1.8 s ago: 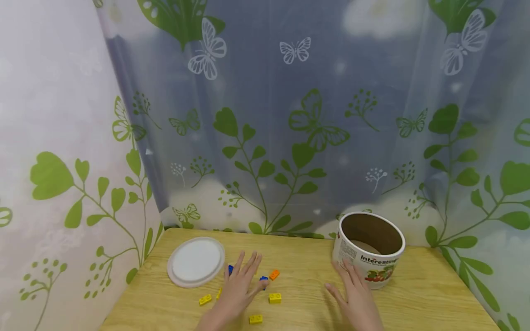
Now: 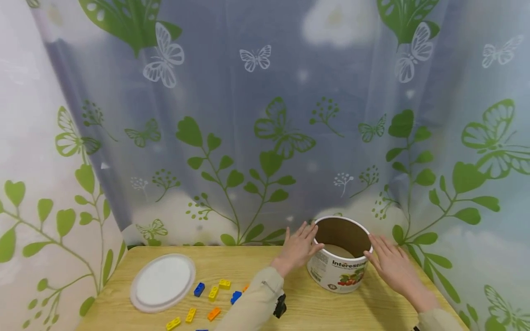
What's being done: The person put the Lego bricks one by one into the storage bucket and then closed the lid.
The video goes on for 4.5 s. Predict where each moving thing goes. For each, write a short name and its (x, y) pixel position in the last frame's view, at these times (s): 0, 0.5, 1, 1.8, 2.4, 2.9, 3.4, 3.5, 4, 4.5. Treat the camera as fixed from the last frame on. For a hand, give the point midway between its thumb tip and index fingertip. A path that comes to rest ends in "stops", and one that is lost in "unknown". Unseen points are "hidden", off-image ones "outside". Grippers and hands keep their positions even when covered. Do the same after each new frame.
white storage bucket: (340, 255) (339, 254) (333, 256) (322, 259) (313, 261) (305, 266) (300, 271) (300, 272) (295, 281) (293, 290)
left hand: (318, 232) (317, 232) (311, 234) (300, 238) (291, 241) (283, 246) unknown
right hand: (361, 240) (361, 241) (356, 242) (345, 245) (336, 246) (329, 249) (325, 255) (324, 255) (321, 263) (318, 272)

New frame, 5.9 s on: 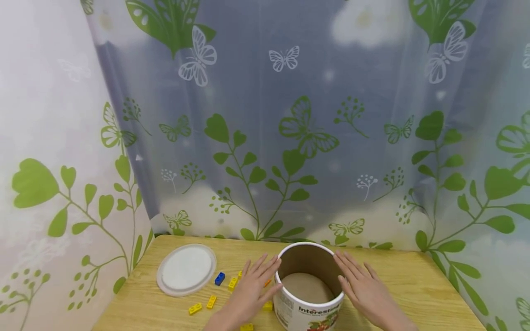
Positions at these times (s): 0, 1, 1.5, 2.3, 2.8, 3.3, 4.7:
yellow Lego brick: (247, 326) (247, 326) (247, 324) (253, 282) (266, 265) (292, 253) (299, 279)
left hand: (280, 266) (253, 316) (253, 318) (258, 278) (270, 261) (294, 250) (312, 248)

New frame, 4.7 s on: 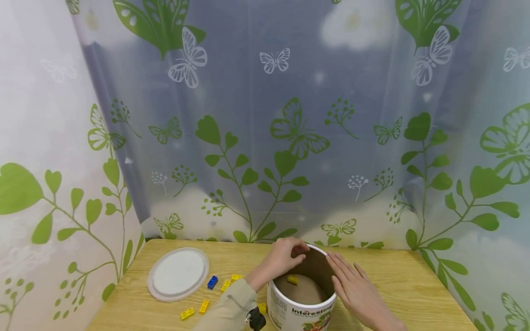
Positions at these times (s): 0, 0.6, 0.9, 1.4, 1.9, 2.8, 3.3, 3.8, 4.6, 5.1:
yellow Lego brick: (262, 307) (262, 307) (262, 307) (262, 307) (260, 309) (256, 301) (252, 278) (255, 265) (291, 254) (302, 260)
left hand: (305, 249) (283, 238) (267, 239) (262, 264) (265, 292) (261, 295) (258, 274) (260, 261) (295, 251) (305, 256)

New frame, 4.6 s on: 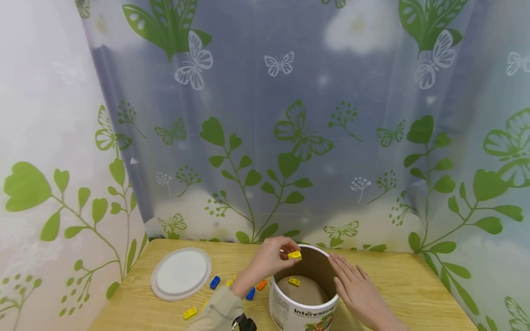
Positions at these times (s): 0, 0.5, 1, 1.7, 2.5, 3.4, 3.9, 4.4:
yellow Lego brick: (294, 255) (305, 260) (305, 264) (298, 289) stops
blue Lego brick: (250, 294) (250, 294) (250, 294) (250, 294) (250, 294) (250, 294) (251, 291) (252, 283)
left hand: (297, 252) (307, 257) (308, 260) (309, 248) (277, 238) (257, 275) (257, 286) (257, 280)

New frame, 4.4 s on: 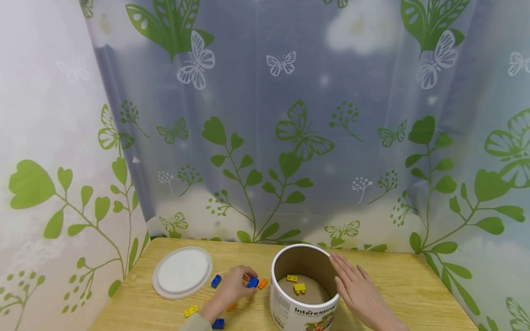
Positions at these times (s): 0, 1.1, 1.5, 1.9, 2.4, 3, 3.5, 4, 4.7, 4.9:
blue Lego brick: (253, 282) (266, 254) (286, 251) (301, 258) (310, 267) (320, 285) stops
left hand: (258, 279) (271, 250) (290, 247) (305, 255) (313, 264) (309, 250) (295, 239) (275, 240) (267, 270) (267, 275)

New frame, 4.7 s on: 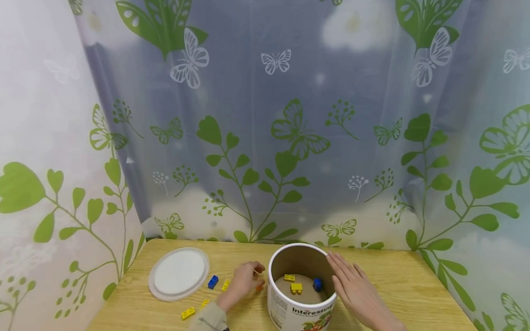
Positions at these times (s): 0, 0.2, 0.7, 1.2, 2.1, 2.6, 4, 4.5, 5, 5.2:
orange Lego brick: (260, 283) (261, 281) (259, 280) (255, 263) (276, 251) (289, 257) (284, 293) stops
left hand: (264, 270) (264, 275) (262, 275) (259, 259) (279, 246) (290, 253) (270, 242) (251, 254) (239, 282) (236, 288)

